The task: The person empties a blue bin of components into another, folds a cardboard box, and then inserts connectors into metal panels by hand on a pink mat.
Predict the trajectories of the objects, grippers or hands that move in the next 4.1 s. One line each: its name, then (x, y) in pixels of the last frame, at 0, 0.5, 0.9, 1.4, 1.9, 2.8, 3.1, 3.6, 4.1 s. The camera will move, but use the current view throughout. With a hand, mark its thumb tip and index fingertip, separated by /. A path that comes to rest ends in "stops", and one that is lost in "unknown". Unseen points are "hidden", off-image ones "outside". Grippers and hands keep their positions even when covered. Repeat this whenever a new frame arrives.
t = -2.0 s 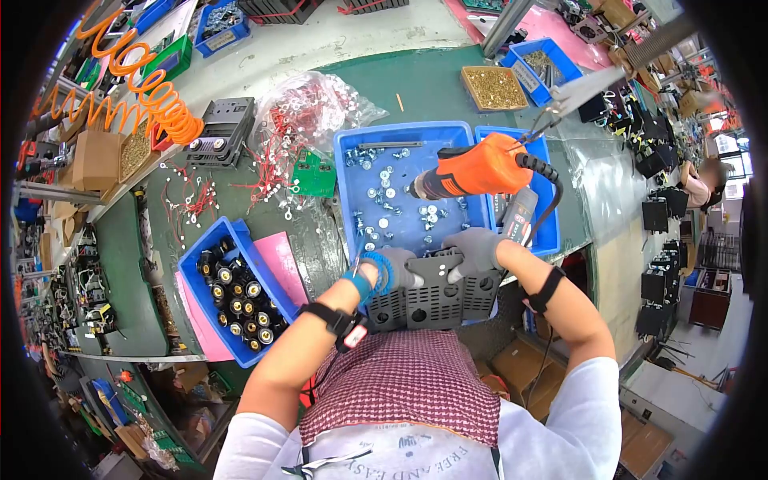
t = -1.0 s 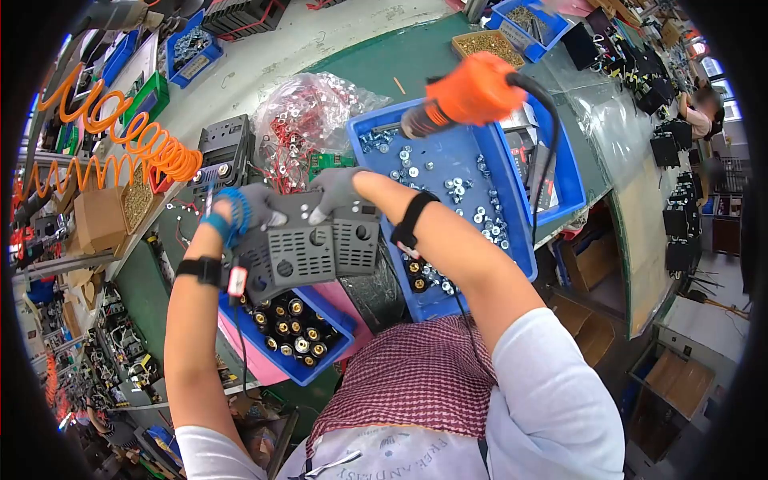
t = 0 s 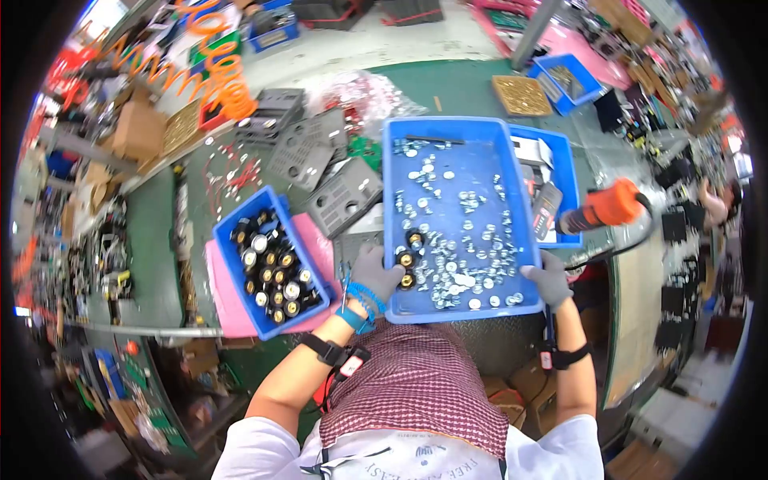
large blue plastic bin: (456, 220) (416, 268) (376, 276) (313, 253) (295, 278) (323, 267) (398, 155) (539, 291) (502, 361)
pile of silver screws: (456, 246) (394, 313) (250, 321) (220, 266) (231, 260) (261, 237) stops
flat black bar: (428, 140) (362, 155) (286, 209) (230, 205) (222, 221) stops
left hand: (396, 270)/(386, 257) (337, 376)/(329, 346) (302, 388)/(313, 363) (287, 351)/(281, 316) (305, 362)/(298, 321) (328, 363)/(301, 321) (281, 371)/(222, 326) (440, 418)/(497, 301) (532, 365)/(554, 335)
right hand: (525, 269)/(523, 255) (526, 352)/(522, 303) (349, 368)/(367, 313) (140, 346)/(140, 339) (145, 410)/(154, 389) outside outside/(564, 435) (510, 446)/(525, 430) (484, 442)/(480, 421)

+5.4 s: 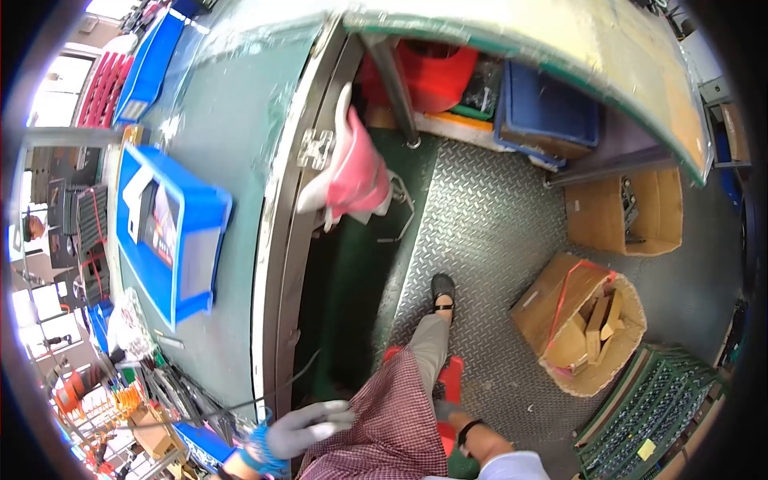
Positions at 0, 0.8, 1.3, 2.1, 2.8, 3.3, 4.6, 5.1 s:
small blue bin of black connectors: (206, 446) (206, 446) (206, 446) (206, 446) (206, 446) (206, 446) (185, 460) (208, 428)
pile of silver screws: (200, 449) (200, 449) (200, 449) (200, 449) (200, 449) (200, 449) (159, 444) (179, 415)
flat black bar: (189, 457) (189, 457) (189, 457) (188, 452) (154, 456) (116, 237) (128, 239) (128, 239)
thin metal rod tool: hidden (166, 348) (166, 348) (154, 377) (147, 441) (117, 228) (122, 222) (122, 222)
left hand: (327, 426)/(338, 403) outside outside (190, 464)/(183, 458) outside/(151, 472) outside/(210, 475) outside/(157, 458) (208, 449)/(173, 406)
right hand: (433, 404)/(436, 402) (396, 350)/(405, 340) (220, 454)/(224, 443) (165, 393)/(160, 384) (153, 463)/(151, 456) (113, 257)/(111, 233) (194, 473)/(186, 462) (247, 444)/(240, 432)

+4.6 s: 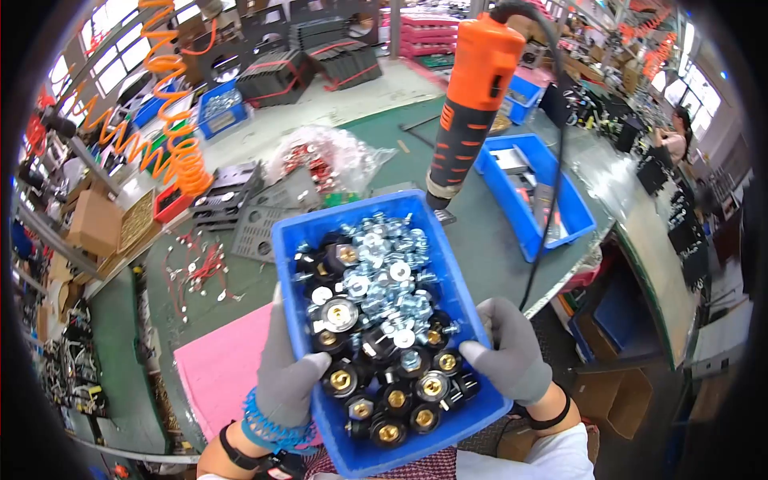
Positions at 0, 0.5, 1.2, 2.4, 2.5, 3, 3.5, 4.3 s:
small blue bin of black connectors: (382, 330) (499, 317) (518, 290) (443, 248) stops
pile of silver screws: (386, 274) (509, 283) (528, 260) (451, 219) stops
gray perforated metal panel: hidden (423, 272) (438, 272) (296, 401) (298, 399) (300, 400) (295, 407) (292, 404)
black and brass connector: hidden hidden hidden hidden hidden hidden (444, 285) (272, 462)
left hand: (329, 368)/(305, 278) (478, 335)/(457, 271) (449, 328)/(455, 323) (277, 445)/(277, 440) (282, 446)/(281, 441) (315, 445)/(309, 437) (298, 457)/(282, 446) (277, 472)/(283, 460)
right hand: (467, 347)/(471, 326) (544, 343)/(551, 329) (557, 293)/(552, 289) (534, 209)/(539, 192) (538, 215)/(542, 199) (488, 262)/(480, 235) (446, 300)/(448, 271) (288, 468)/(266, 462)

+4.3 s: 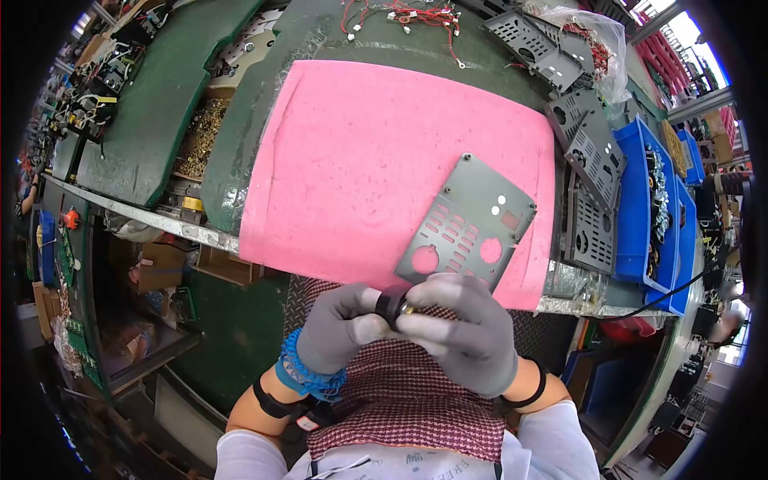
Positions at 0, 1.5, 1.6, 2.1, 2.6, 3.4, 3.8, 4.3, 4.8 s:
gray perforated metal panel: (468, 224) (468, 224) (468, 224) (468, 224) (437, 267) (445, 280) (453, 268) (471, 263) (465, 260)
black and brass connector: (390, 306) (421, 336) (420, 339) (417, 333) (398, 304) (405, 319) (405, 314) (422, 305) (421, 305)
silver hex nut with black collar: (404, 307) (430, 338) (428, 340) (428, 336) (452, 237) (434, 285) (408, 314) (424, 305) (421, 305)
left hand: (380, 329)/(394, 308) (403, 318)/(436, 330) (404, 315)/(440, 334) (399, 317)/(441, 319) (367, 303)/(406, 296) (375, 305)/(420, 315) (379, 306)/(429, 304) (400, 297)/(433, 283) (398, 296)/(440, 296)
right hand: (417, 330)/(411, 306) (443, 358)/(440, 340) (446, 356)/(438, 341) (426, 362)/(432, 341) (452, 253)/(461, 241) (438, 319)/(441, 294) (424, 332)/(418, 313) (432, 324)/(427, 308) (439, 323)/(431, 307)

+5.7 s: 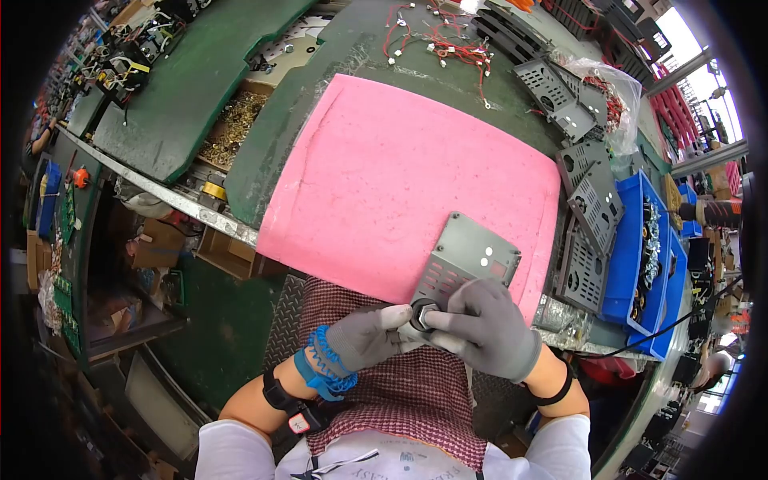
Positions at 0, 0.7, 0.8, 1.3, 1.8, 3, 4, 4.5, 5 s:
gray perforated metal panel: (466, 278) (465, 280) (465, 280) (474, 289) (479, 291) (480, 268) (480, 268) (480, 268) (453, 294)
black and brass connector: (426, 316) (422, 317) (425, 316) (429, 317) (425, 313) hidden (437, 300) (437, 300) (401, 314)
silver hex nut with black collar: (426, 316) (423, 317) (426, 316) (429, 317) (425, 313) hidden (437, 300) (437, 300) (401, 314)
black and brass connector: hidden hidden hidden hidden hidden (468, 318) (431, 344) (442, 345) (430, 334)
silver hex nut with black collar: hidden hidden hidden hidden hidden (478, 314) (434, 347) (457, 348) (486, 271)
left hand: (401, 307)/(428, 312) (398, 307)/(431, 313) (399, 307)/(430, 314) (413, 311)/(445, 317) (409, 331)/(418, 319) (462, 354)/(461, 323) (406, 325)/(438, 332) (419, 323)/(445, 332) (416, 344)/(429, 312)
right hand: (438, 343)/(434, 319) (430, 334)/(425, 310) (428, 331)/(427, 305) (505, 326)/(517, 322) (650, 291)/(665, 275) (493, 320)/(460, 295) (497, 320)/(513, 295) (445, 378)/(465, 346) (479, 292)/(491, 278)

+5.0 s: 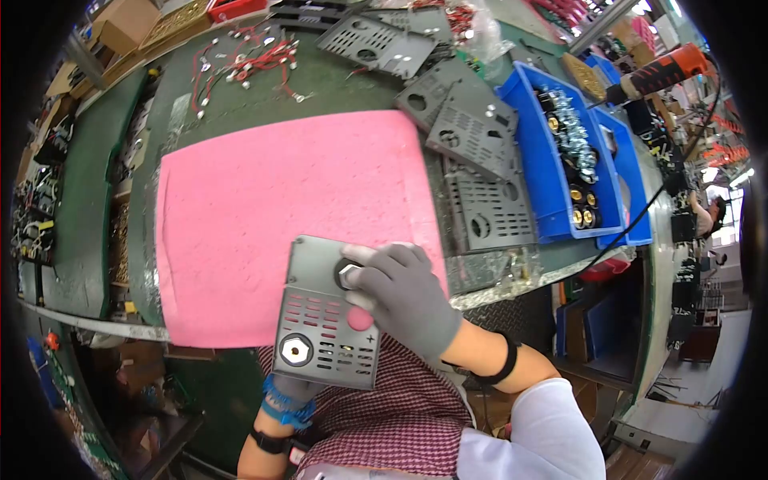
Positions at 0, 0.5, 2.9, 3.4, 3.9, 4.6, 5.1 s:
gray perforated metal panel: (331, 312) (315, 338) (327, 327) (331, 330) (220, 296) (178, 242) (178, 242)
gray perforated metal panel: (377, 46) (377, 46) (377, 46) (369, 39) (348, 106) (376, 285) (376, 285)
black and brass connector: (295, 350) (278, 358) (281, 344) (285, 348) (188, 337) (156, 282) (156, 282)
silver hex nut with black collar: (295, 350) (278, 358) (281, 344) (285, 348) (188, 337) (156, 282) (156, 282)
black and brass connector: (344, 352) (353, 351) (361, 340) (361, 343) (248, 306) (192, 240) (192, 240)
silver hex nut with black collar: (349, 275) (355, 307) (354, 344) (361, 343) (248, 306) (192, 240) (192, 240)
black and brass connector: hidden hidden hidden hidden hidden (552, 127) (407, 389)
left hand: (334, 368)/(335, 331) (350, 363)/(341, 310) (389, 371)/(372, 311) (327, 419)/(352, 374) (197, 364)/(231, 336) (186, 341)/(230, 348) (377, 386)/(405, 370)
right hand: (356, 298)/(356, 281) (353, 329)/(360, 310) (364, 356)/(353, 340) (357, 92)/(355, 62) (420, 146)/(398, 111) (561, 137)/(545, 111) (422, 401)/(382, 365)

